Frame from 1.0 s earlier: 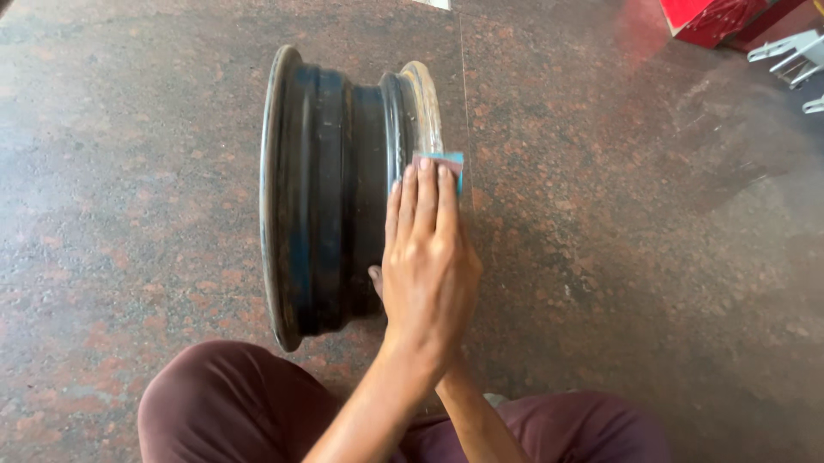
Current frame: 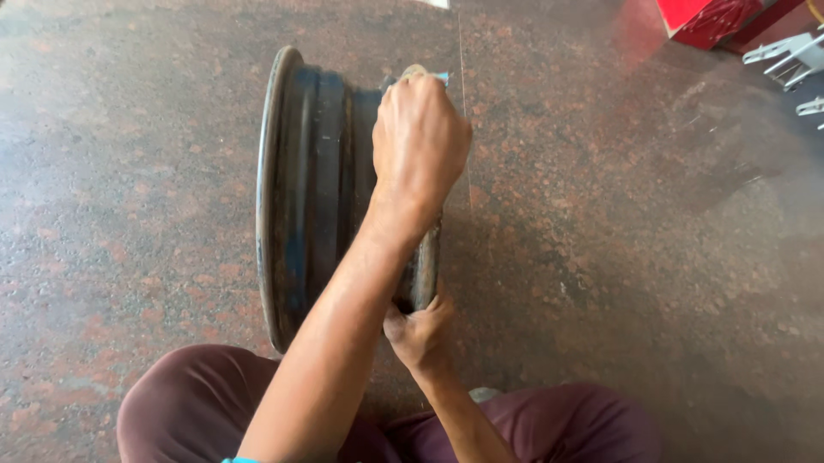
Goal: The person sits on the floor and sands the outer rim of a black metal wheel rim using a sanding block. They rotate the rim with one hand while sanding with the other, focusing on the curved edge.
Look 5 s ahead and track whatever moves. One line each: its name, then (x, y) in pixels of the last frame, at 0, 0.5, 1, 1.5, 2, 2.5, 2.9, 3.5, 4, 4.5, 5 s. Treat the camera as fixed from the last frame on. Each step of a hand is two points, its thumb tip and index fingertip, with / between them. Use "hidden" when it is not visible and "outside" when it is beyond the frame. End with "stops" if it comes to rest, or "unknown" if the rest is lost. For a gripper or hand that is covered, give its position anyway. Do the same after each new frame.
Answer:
black metal wheel rim: (345, 197) (346, 216) (354, 214) (335, 219) (349, 206) (348, 198) (349, 201) (351, 218) (359, 203) (341, 219) (348, 215)
maroon and blue sanding block: (430, 86) (436, 151) (441, 225) (420, 278) (429, 179) (413, 170) (407, 164) (373, 129) (403, 148) (413, 191) (416, 127)
left hand: (428, 124)/(431, 109) (435, 190)/(431, 153) (431, 261)/(430, 210) (403, 260)/(403, 234) (331, 108)/(278, 70) (306, 117)/(264, 82) (309, 126)/(265, 90) (303, 113)/(251, 78) (295, 104)/(245, 71) (272, 136)/(243, 83) (277, 145)/(241, 85)
right hand: (383, 289)/(405, 272) (385, 284)/(406, 270) (385, 296)/(397, 279) (448, 301)/(453, 260) (426, 200)/(418, 173) (407, 188)/(405, 159) (405, 184)/(398, 152) (367, 152)/(373, 123) (393, 166)/(402, 139) (406, 203)/(406, 166) (416, 152)/(416, 122)

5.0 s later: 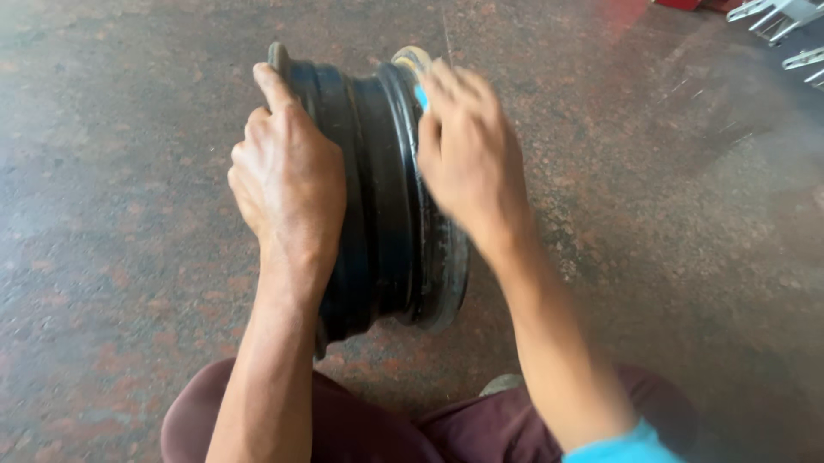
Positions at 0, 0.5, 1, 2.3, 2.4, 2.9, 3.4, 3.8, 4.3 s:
maroon and blue sanding block: (433, 95) (428, 109) (441, 156) (442, 177) (449, 213) (447, 176) (449, 134) (536, 188) (481, 188)
left hand: (287, 130)/(242, 68) (289, 135)/(241, 71) (291, 126)/(235, 63) (276, 119)/(222, 53) (276, 127)/(226, 62) (283, 122)/(230, 56) (283, 123)/(232, 59) (284, 156)/(225, 112) (293, 200)/(244, 153)
right hand: (435, 122)/(431, 90) (433, 133)/(427, 103) (443, 183)/(438, 149) (443, 202)/(438, 165) (447, 213)/(445, 179) (448, 182)/(443, 149) (450, 154)/(443, 121) (525, 192)/(538, 151) (472, 189)/(482, 160)

